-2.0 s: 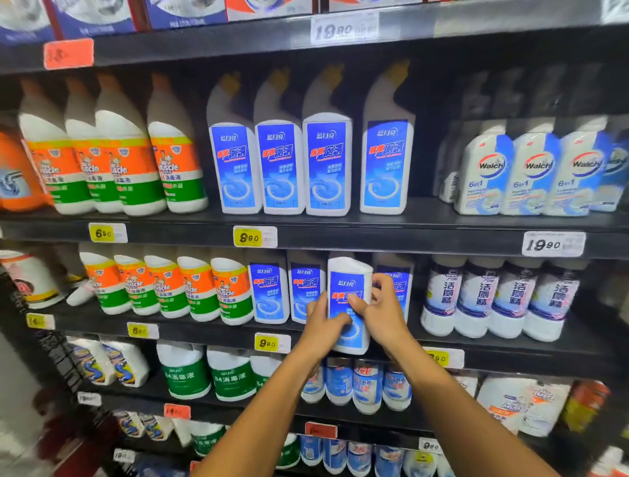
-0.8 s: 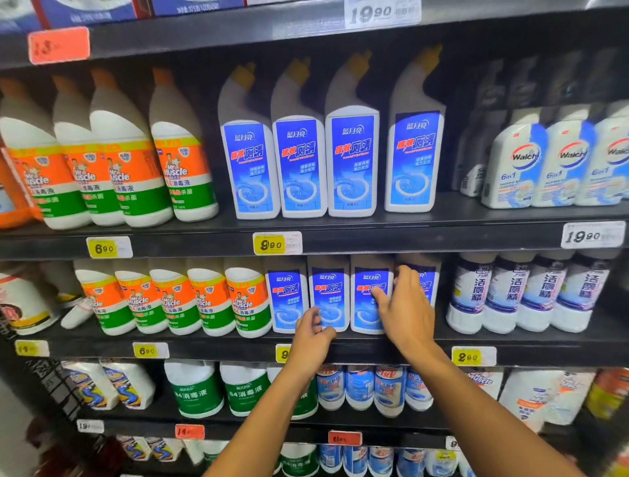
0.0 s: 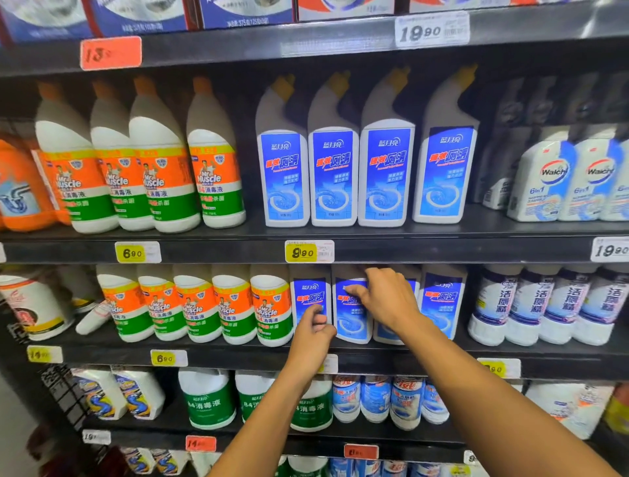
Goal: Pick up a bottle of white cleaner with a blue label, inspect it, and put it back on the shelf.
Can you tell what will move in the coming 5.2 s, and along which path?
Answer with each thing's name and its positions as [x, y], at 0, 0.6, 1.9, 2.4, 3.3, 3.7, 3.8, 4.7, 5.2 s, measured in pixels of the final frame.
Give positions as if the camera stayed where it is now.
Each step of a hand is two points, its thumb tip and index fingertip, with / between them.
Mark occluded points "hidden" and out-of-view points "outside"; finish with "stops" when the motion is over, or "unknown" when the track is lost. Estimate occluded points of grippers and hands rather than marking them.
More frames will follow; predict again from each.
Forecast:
white cleaner bottle with blue label: [352, 303] [354, 308] [447, 402] [553, 392] [488, 377] [478, 384] [485, 362] [576, 366] [554, 362]
left hand: [329, 330]/[324, 308] [339, 338]/[330, 316] outside/[454, 432] outside/[556, 436] outside/[520, 460] outside/[527, 458] outside/[480, 413] outside outside/[569, 474]
right hand: [347, 284]/[368, 284] [346, 283]/[365, 278] [495, 436]/[465, 370] outside/[576, 359] [605, 364]/[501, 300] outside/[520, 282] outside/[531, 266] outside/[514, 298] outside/[550, 305]

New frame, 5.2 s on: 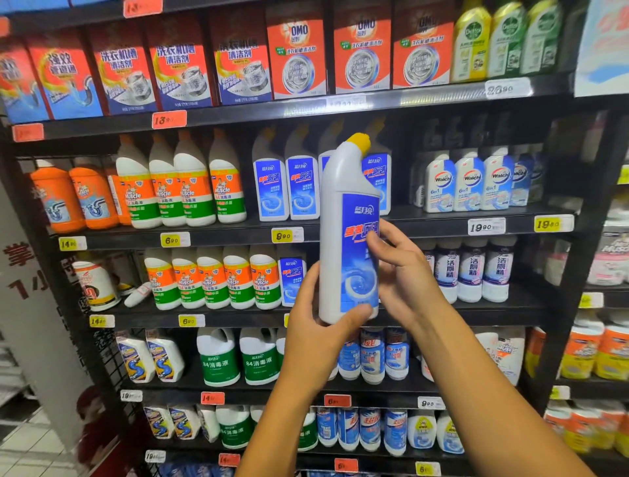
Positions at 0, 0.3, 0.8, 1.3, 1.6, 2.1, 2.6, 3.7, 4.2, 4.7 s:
white cleaner bottle with blue label: [350, 239] [344, 246] [348, 256] [352, 260] [352, 259] [336, 251] [338, 257] [355, 237] [364, 239] [367, 236]
left hand: [370, 306]/[338, 262] [351, 309]/[332, 272] [348, 318]/[334, 282] [328, 284]/[331, 259] [344, 294]/[339, 263] [366, 322]/[332, 262] [357, 329]/[336, 267] [341, 277]/[347, 273] [350, 262]/[334, 231] [347, 216]/[359, 235]
right hand: [366, 237]/[356, 223] [356, 251]/[362, 226] [351, 255]/[349, 235] [354, 289]/[354, 242] [354, 289]/[354, 241] [330, 257]/[348, 237] [332, 261]/[333, 219] [375, 221]/[369, 206] [378, 210]/[382, 187] [365, 203]/[356, 217]

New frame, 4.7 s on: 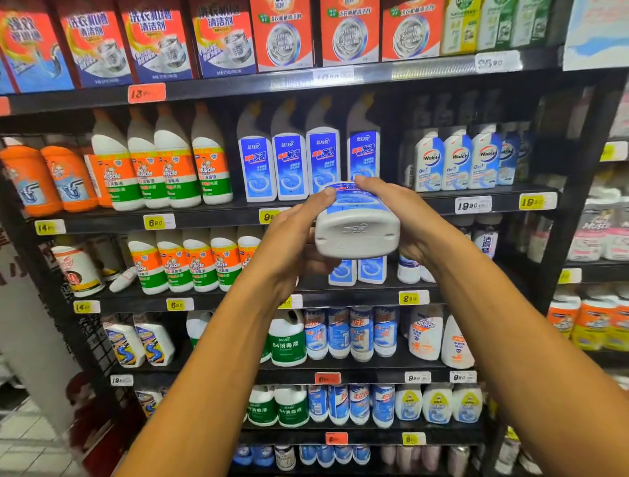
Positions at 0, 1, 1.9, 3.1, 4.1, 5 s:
white cleaner bottle with blue label: [355, 210] [346, 210] [350, 202] [359, 202] [374, 184] [368, 199]
left hand: [334, 188]/[346, 209] [332, 247]/[331, 229] [348, 253]/[338, 227] [357, 258]/[353, 240] [392, 242]/[360, 213] [362, 255]/[360, 233]
right hand: [352, 177]/[344, 192] [357, 193]/[355, 182] [354, 199]/[354, 184] [368, 190]/[366, 176] [389, 174]/[371, 169] [402, 159]/[375, 167]

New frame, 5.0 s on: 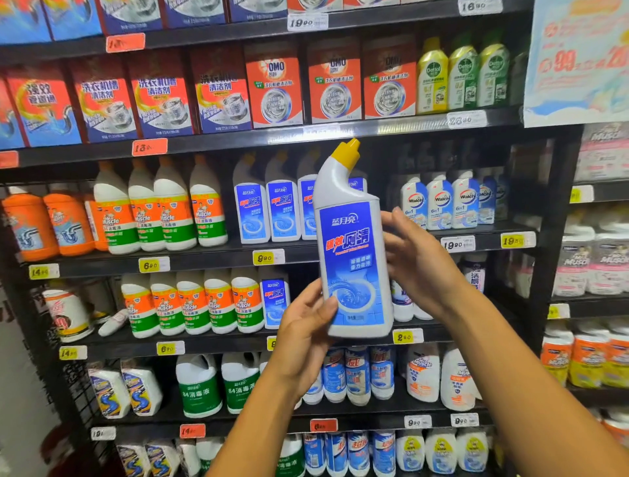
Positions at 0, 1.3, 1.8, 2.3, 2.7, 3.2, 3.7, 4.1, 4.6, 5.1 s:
white cleaner bottle with blue label: [353, 249] [342, 253] [352, 264] [334, 273] [339, 273] [342, 274] [350, 268] [349, 267] [343, 281] [344, 279]
left hand: [348, 304]/[348, 280] [363, 298]/[329, 281] [344, 310]/[334, 270] [322, 290]/[315, 270] [338, 321]/[323, 278] [333, 313]/[321, 274] [332, 267]/[340, 267] [329, 258]/[342, 268] [338, 308]/[322, 267] [342, 314]/[334, 290]
right hand: [382, 214]/[359, 219] [334, 249]/[346, 227] [356, 268]/[359, 234] [347, 299]/[342, 252] [354, 269]/[347, 237] [357, 251]/[352, 226] [354, 232]/[346, 245] [351, 233]/[345, 248] [354, 249]/[356, 232] [356, 270]/[350, 253]

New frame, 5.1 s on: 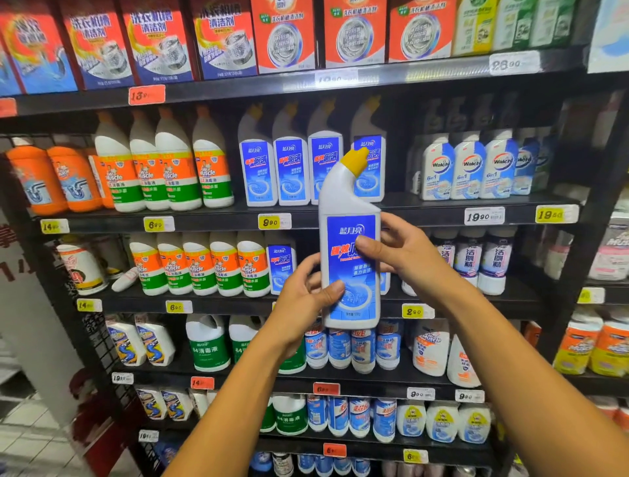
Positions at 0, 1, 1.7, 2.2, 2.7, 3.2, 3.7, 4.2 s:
white cleaner bottle with blue label: [350, 248] [321, 315] [313, 267] [313, 264] stops
left hand: [345, 285]/[338, 259] [318, 326]/[313, 317] [307, 276]/[302, 263] [312, 276]/[295, 258] [311, 279]/[297, 261] [282, 285]/[280, 272] [263, 288]/[261, 275] [264, 289]/[260, 285]
right hand: [363, 238]/[358, 218] [323, 300]/[327, 294] [313, 258]/[312, 248] [314, 256]/[319, 255] [315, 255]/[324, 248] [282, 251]/[285, 241] [268, 252]/[287, 247] [268, 252]/[276, 253]

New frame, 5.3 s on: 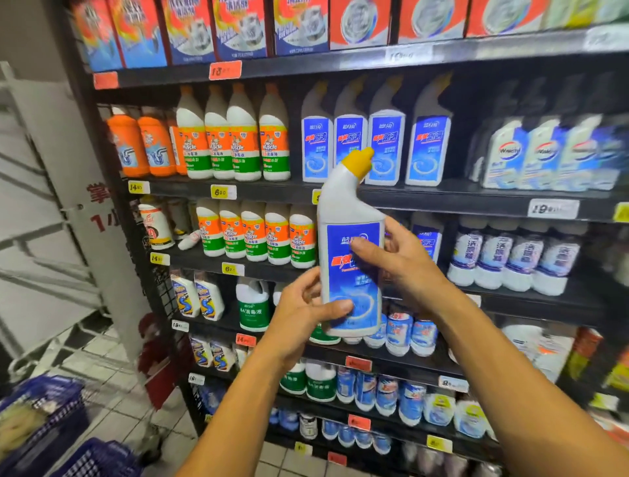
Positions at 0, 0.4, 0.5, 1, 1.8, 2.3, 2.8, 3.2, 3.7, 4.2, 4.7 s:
white cleaner bottle with blue label: [352, 258] [366, 234] [361, 228] [338, 223] [346, 238] [359, 226] [354, 232] [346, 232] [327, 226] [331, 240] [335, 230]
left hand: [352, 307]/[346, 272] [358, 273]/[358, 254] [355, 270]/[354, 249] [328, 267]/[330, 239] [340, 270]/[336, 245] [340, 236]/[350, 242] [339, 257]/[341, 240] [349, 278]/[318, 228] [322, 291]/[347, 252] [325, 289]/[346, 269] [330, 282]/[343, 266]
right hand: [353, 244]/[350, 223] [369, 203]/[362, 199] [366, 199]/[359, 195] [343, 198]/[341, 185] [345, 207]/[349, 201] [357, 192]/[348, 211] [349, 199]/[347, 208] [340, 212]/[352, 199] [342, 191]/[336, 189] [326, 213]/[345, 194] [352, 197]/[339, 190]

